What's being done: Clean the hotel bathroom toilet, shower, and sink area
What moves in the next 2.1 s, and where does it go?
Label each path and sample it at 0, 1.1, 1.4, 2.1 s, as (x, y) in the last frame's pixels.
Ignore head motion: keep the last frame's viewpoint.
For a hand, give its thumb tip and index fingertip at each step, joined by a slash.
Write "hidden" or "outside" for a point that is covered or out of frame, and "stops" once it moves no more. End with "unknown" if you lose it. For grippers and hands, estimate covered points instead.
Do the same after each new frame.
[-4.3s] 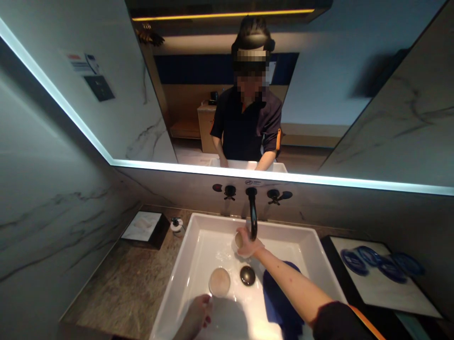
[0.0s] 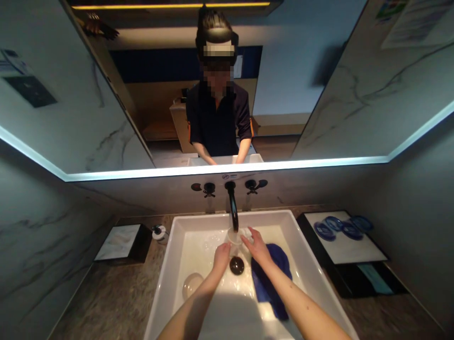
white ceramic mug: (238, 239) (221, 235) (200, 244) (230, 242)
blue cleaning cloth: (272, 277) (275, 265) (237, 240) (275, 294)
right hand: (244, 238)/(248, 230) (263, 262)/(264, 247) (230, 248)/(220, 244) (266, 288)/(264, 288)

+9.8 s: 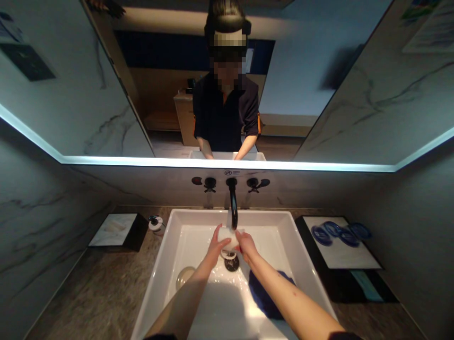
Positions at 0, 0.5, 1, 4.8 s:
left hand: (230, 238)/(221, 226) (227, 226)/(230, 233) (218, 235)/(214, 219) unknown
right hand: (233, 231)/(232, 235) (234, 246)/(229, 244) (222, 255)/(222, 251) (235, 237)/(232, 235)

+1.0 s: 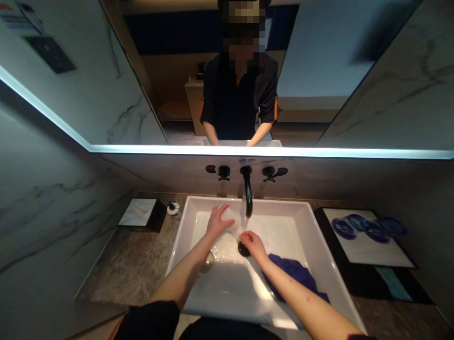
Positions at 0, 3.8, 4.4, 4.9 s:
right hand: (236, 240)/(235, 237) (249, 224)/(246, 222) (240, 209)/(234, 214) (239, 231)/(240, 238)

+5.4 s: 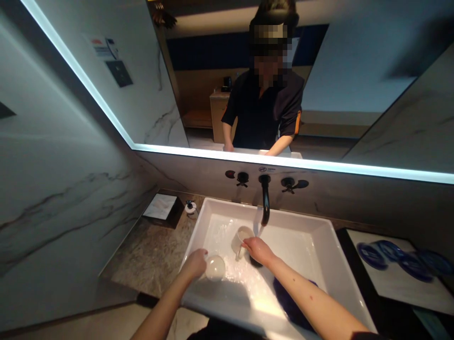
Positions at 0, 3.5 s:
white ceramic mug: (216, 268) (233, 230)
white ceramic mug: (242, 241) (250, 229)
left hand: (206, 264)/(209, 256) (240, 238)/(240, 241)
right hand: (241, 244)/(244, 251) (246, 235)/(247, 237)

